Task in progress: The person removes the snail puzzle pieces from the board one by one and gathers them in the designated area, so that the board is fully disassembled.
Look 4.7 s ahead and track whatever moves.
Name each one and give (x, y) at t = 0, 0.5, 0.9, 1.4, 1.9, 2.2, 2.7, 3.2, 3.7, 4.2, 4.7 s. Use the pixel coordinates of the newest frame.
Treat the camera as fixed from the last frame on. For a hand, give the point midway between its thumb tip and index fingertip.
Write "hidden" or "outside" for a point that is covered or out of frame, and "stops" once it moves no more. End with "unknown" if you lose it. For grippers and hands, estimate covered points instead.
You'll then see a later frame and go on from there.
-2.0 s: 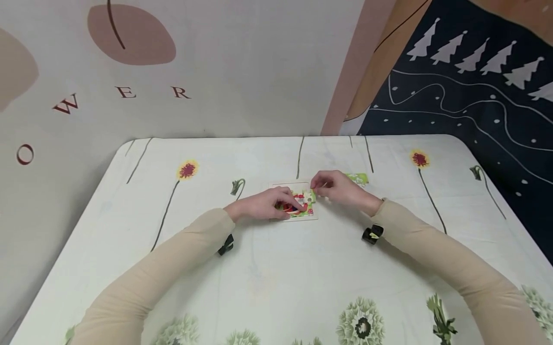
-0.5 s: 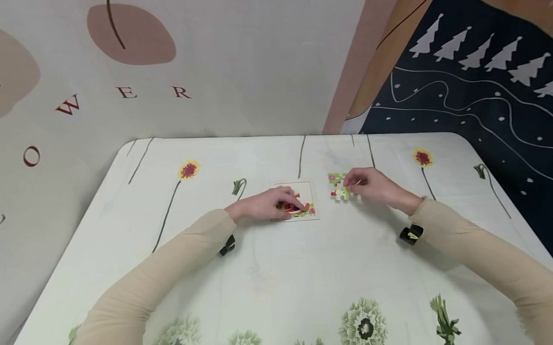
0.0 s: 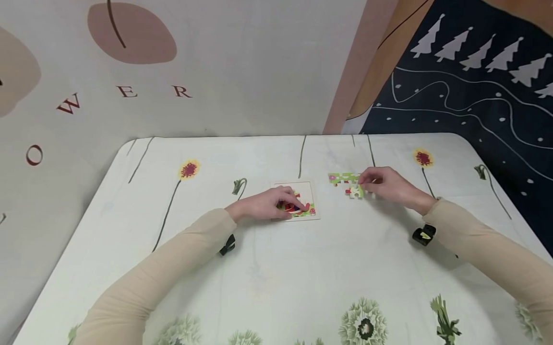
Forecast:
green and white edge puzzle piece: (355, 192) (365, 191) stops
left hand: (291, 214) (291, 214) (291, 215) (291, 215) (291, 214) (290, 214) (280, 211) (275, 213) stops
right hand: (353, 185) (362, 184) (364, 184) (364, 184) (364, 183) (361, 180) (340, 185) (320, 189) (304, 194) (297, 195) (295, 195)

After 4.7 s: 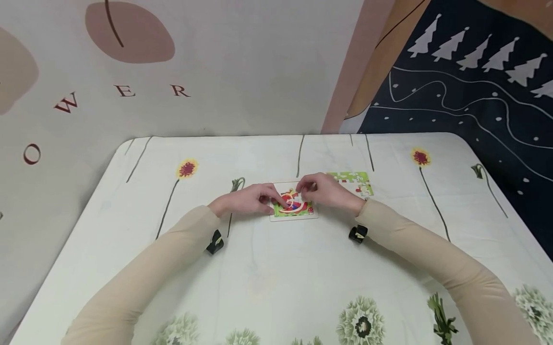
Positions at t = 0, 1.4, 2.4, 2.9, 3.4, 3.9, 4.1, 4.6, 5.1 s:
red and yellow center puzzle piece: (295, 198) (310, 192) (339, 187) (350, 192) stops
right hand: (293, 194) (310, 189) (337, 181) (348, 185) (348, 183) (347, 185) (346, 185) (346, 183) (334, 185)

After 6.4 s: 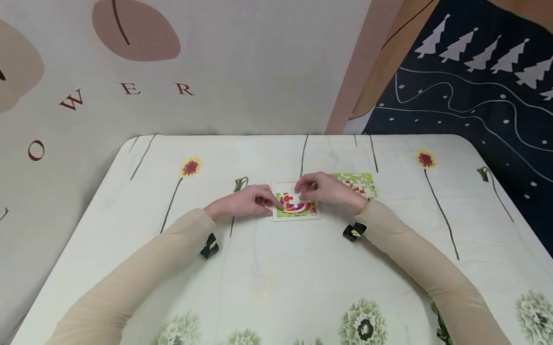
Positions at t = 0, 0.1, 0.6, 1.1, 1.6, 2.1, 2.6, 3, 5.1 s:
green edge puzzle piece with red patch: (284, 198) (284, 198) (284, 198) (286, 198) (286, 199) (292, 194) (304, 192) (317, 192) (340, 191)
right hand: (290, 195) (287, 196) (282, 197) (280, 194) (280, 193) (288, 188) (300, 187) (312, 185) (335, 187)

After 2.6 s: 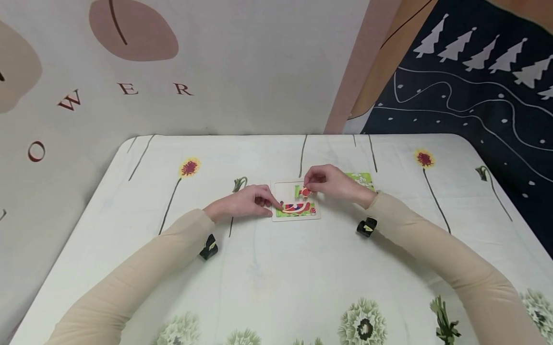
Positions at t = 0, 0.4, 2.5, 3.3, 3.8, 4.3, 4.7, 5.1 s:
green edge puzzle piece with red patch: (303, 192) (316, 192) (339, 191) stops
right hand: (299, 187) (311, 185) (335, 186) (329, 182) (317, 192) (306, 200) stops

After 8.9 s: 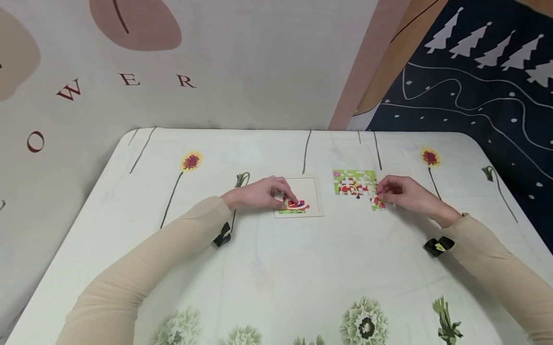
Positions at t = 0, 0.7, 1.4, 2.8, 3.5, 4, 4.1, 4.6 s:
right hand: (371, 195) (371, 198) (355, 192) (304, 199) (299, 204) (298, 203) stops

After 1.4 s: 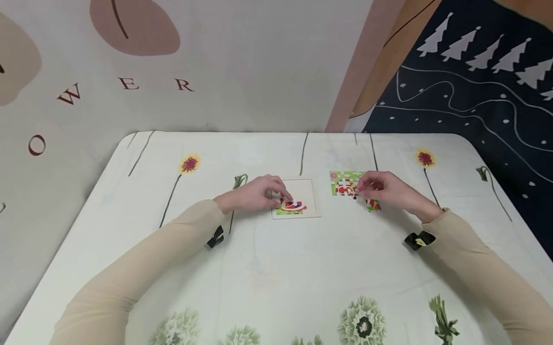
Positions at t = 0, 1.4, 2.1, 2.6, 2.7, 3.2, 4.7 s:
puzzle piece with purple and red stripes: (296, 207) (296, 207) (295, 207) (296, 206) (296, 206) (296, 205) (342, 199)
right hand: (351, 193) (301, 200) (297, 205) (296, 204) (296, 204) (297, 201) (340, 194)

